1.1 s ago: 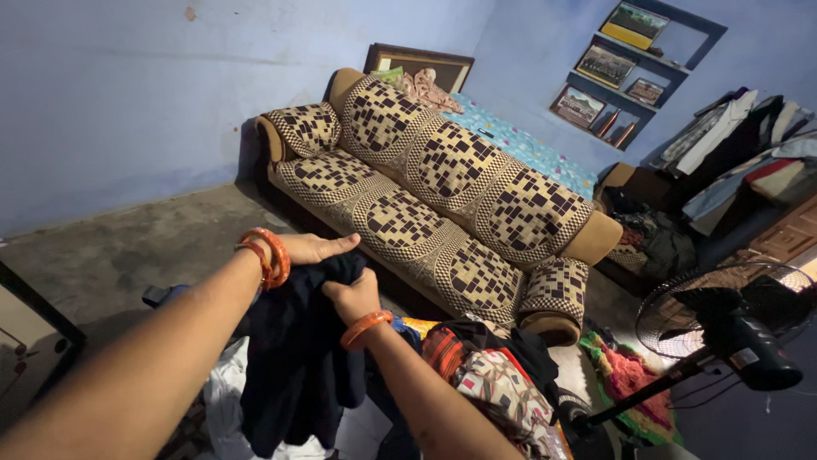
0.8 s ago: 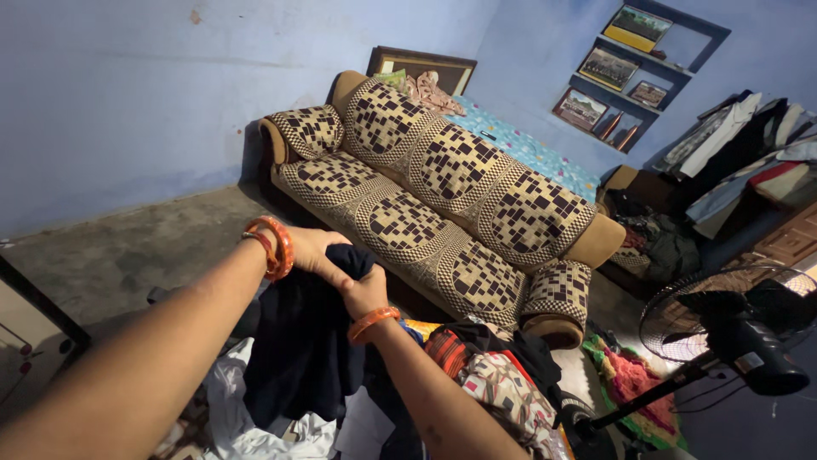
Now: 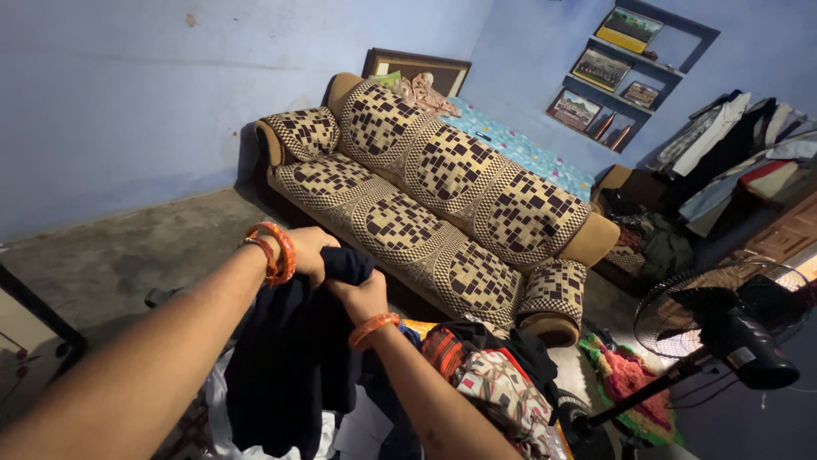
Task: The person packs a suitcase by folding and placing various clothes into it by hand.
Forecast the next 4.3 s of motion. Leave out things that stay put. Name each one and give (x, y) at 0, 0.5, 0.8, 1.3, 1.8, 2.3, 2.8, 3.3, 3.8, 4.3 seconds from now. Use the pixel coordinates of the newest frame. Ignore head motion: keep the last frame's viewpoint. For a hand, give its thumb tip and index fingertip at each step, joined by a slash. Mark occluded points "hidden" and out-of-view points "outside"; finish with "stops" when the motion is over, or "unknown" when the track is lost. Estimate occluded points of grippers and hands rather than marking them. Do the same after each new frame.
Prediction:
dark navy garment: (299, 342) (292, 342) (292, 333) (296, 325) (290, 318) (301, 304) (299, 310) (302, 328) (308, 329) (313, 319)
left hand: (315, 285)/(337, 266) (317, 278)/(338, 262) (316, 269)/(339, 250) (327, 261)/(352, 243) (332, 254)/(361, 225) (343, 226)/(354, 195) (343, 200)/(314, 189) (323, 241)/(294, 231) (320, 293)/(317, 242) (320, 287)/(313, 234)
right hand: (328, 280)/(331, 266) (329, 278)/(343, 262) (319, 284)/(378, 253) (303, 326)/(346, 267) (292, 343)/(331, 290) (306, 323)/(313, 302) (304, 317)/(311, 290) (316, 299)/(320, 285) (331, 281)/(333, 271) (337, 264)/(343, 258)

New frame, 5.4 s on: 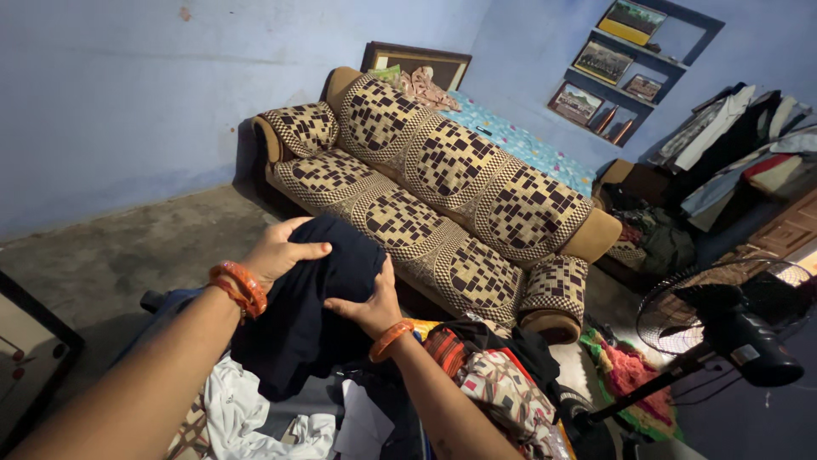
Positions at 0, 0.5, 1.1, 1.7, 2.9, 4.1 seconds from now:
dark navy garment: (310, 296) (309, 294) (315, 295) (331, 299) (376, 297) (449, 295)
left hand: (326, 248)/(328, 225) (325, 236)/(319, 215) (334, 253)/(329, 217) (354, 262)/(351, 223) (401, 261)/(398, 225) (475, 271)/(471, 238)
right hand: (326, 306)/(355, 254) (330, 294)/(352, 251) (338, 287)/(361, 253) (355, 291)/(378, 262) (397, 290)/(422, 262) (466, 299)/(490, 279)

